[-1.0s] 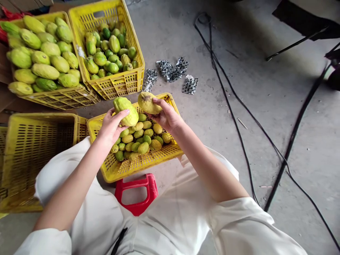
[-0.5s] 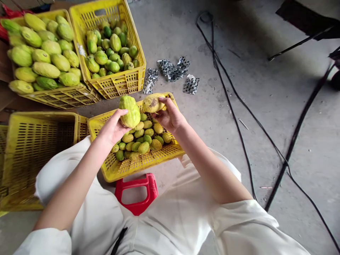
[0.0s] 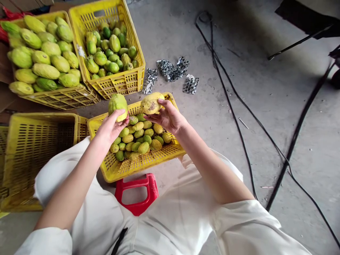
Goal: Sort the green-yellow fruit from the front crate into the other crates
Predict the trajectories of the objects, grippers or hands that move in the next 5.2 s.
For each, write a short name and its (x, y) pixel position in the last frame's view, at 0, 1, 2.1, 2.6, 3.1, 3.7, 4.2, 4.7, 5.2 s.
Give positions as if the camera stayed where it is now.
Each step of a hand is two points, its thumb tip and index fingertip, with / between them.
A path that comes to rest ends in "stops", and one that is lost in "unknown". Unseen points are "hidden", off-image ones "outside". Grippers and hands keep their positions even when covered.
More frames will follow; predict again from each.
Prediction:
elongated green-yellow fruit: (118, 107) (122, 102) (117, 112) (124, 114) (103, 99) (53, 179) (68, 179) hidden hidden
yellow fruit with brown blemishes: (152, 103) (152, 101) (151, 108) (136, 83) (122, 60) stops
left hand: (127, 109)/(120, 109) (117, 100)/(114, 101) (121, 105)/(109, 107) (122, 123)/(123, 110) (101, 111)/(95, 95) (65, 176)/(49, 179) (55, 170)/(57, 171) outside/(10, 117) (85, 127)/(135, 121)
right hand: (153, 96)/(154, 101) (154, 98)/(152, 97) (148, 105)/(150, 102) unknown

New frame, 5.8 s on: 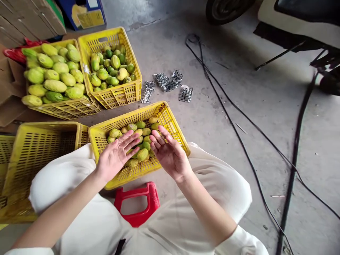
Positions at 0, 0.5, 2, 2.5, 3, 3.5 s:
bumpy pale green fruit: (142, 154) (142, 154) (142, 154) (143, 151) (121, 137) (101, 121)
left hand: (118, 136)/(130, 131) (135, 144)/(140, 142) (150, 145)/(145, 142) (146, 155)/(143, 148) (122, 133)/(119, 131) (92, 116)/(97, 116)
right hand: (166, 132)/(159, 127) (188, 128)/(193, 127) (221, 133)/(222, 133) (216, 131)/(216, 130) (173, 134)/(176, 134) (139, 159)/(136, 156)

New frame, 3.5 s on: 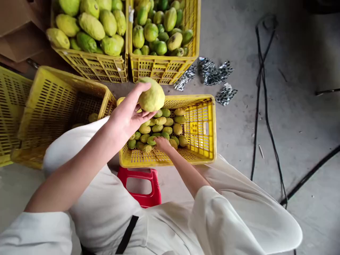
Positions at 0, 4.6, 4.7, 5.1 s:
bumpy pale green fruit: (151, 95) (156, 81) (156, 81) (165, 83)
left hand: (146, 85)/(146, 85) (157, 61)/(156, 76) (161, 61)/(156, 75) (180, 80)/(163, 77)

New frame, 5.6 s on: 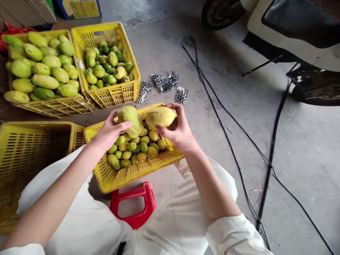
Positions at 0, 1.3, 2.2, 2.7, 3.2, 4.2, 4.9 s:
bumpy pale green fruit: (130, 121) (129, 113) (127, 110) (124, 108) (125, 111) (121, 107) (124, 108)
ridged yellow fruit with a green patch: (160, 117) (165, 113) (162, 114) (167, 113) (167, 110) stops
left hand: (138, 124)/(125, 112) (129, 112)/(124, 109) (128, 108)/(124, 105) (128, 106)/(119, 105) (127, 107)/(121, 109) (125, 103)/(119, 105) (125, 103)/(121, 106)
right hand: (153, 128)/(162, 108) (164, 109)/(166, 107) (161, 111)/(163, 111) (161, 112)/(164, 108) (165, 112)/(166, 103) (169, 108)/(169, 105) (168, 106)/(168, 107)

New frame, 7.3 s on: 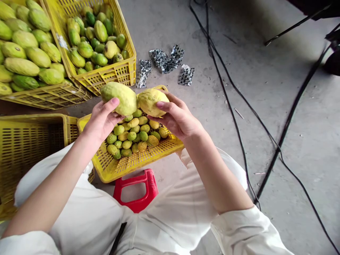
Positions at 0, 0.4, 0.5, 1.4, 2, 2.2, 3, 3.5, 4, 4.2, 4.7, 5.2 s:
bumpy pale green fruit: (120, 98) (120, 98) (123, 99) (127, 104) (130, 105) (132, 107) (131, 107) (132, 107) (133, 107) (132, 106) (129, 102) (130, 103)
left hand: (122, 94)/(116, 93) (124, 98)/(117, 98) (125, 100)/(117, 98) (129, 105)/(125, 102) (123, 102)/(122, 103) (126, 103)/(125, 103) (126, 105)/(123, 105) (131, 111)/(126, 106) (127, 109)/(126, 107) (131, 107)/(126, 107) (125, 103)/(124, 102) (122, 103)/(125, 99)
right hand: (151, 101)/(152, 93) (149, 103)/(152, 95) (149, 102)/(152, 94) (159, 93)/(156, 93) (162, 96)/(159, 86) (159, 97)/(159, 91) (158, 94)/(155, 94) (157, 97)/(159, 94) (157, 97)/(158, 93) (156, 95)/(157, 95) (156, 96)/(159, 93) (156, 93)/(158, 96)

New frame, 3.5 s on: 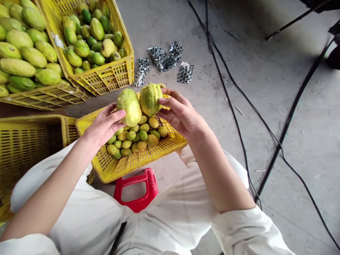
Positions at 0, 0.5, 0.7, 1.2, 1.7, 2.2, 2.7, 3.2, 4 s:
left hand: (128, 111)/(123, 106) (125, 109)/(124, 107) (128, 107)/(124, 107) (122, 103)/(121, 102) (119, 103)/(122, 99) (120, 106)/(121, 99) (119, 104)/(122, 100) (121, 106)/(120, 106) (118, 103)/(119, 104)
right hand: (154, 96)/(157, 93) (154, 97)/(156, 92) (153, 95)/(155, 94) (153, 95)/(157, 92) (153, 92)/(156, 95) (156, 96)/(156, 90) (163, 88)/(157, 87) (157, 86)/(154, 92) (151, 94)/(152, 94)

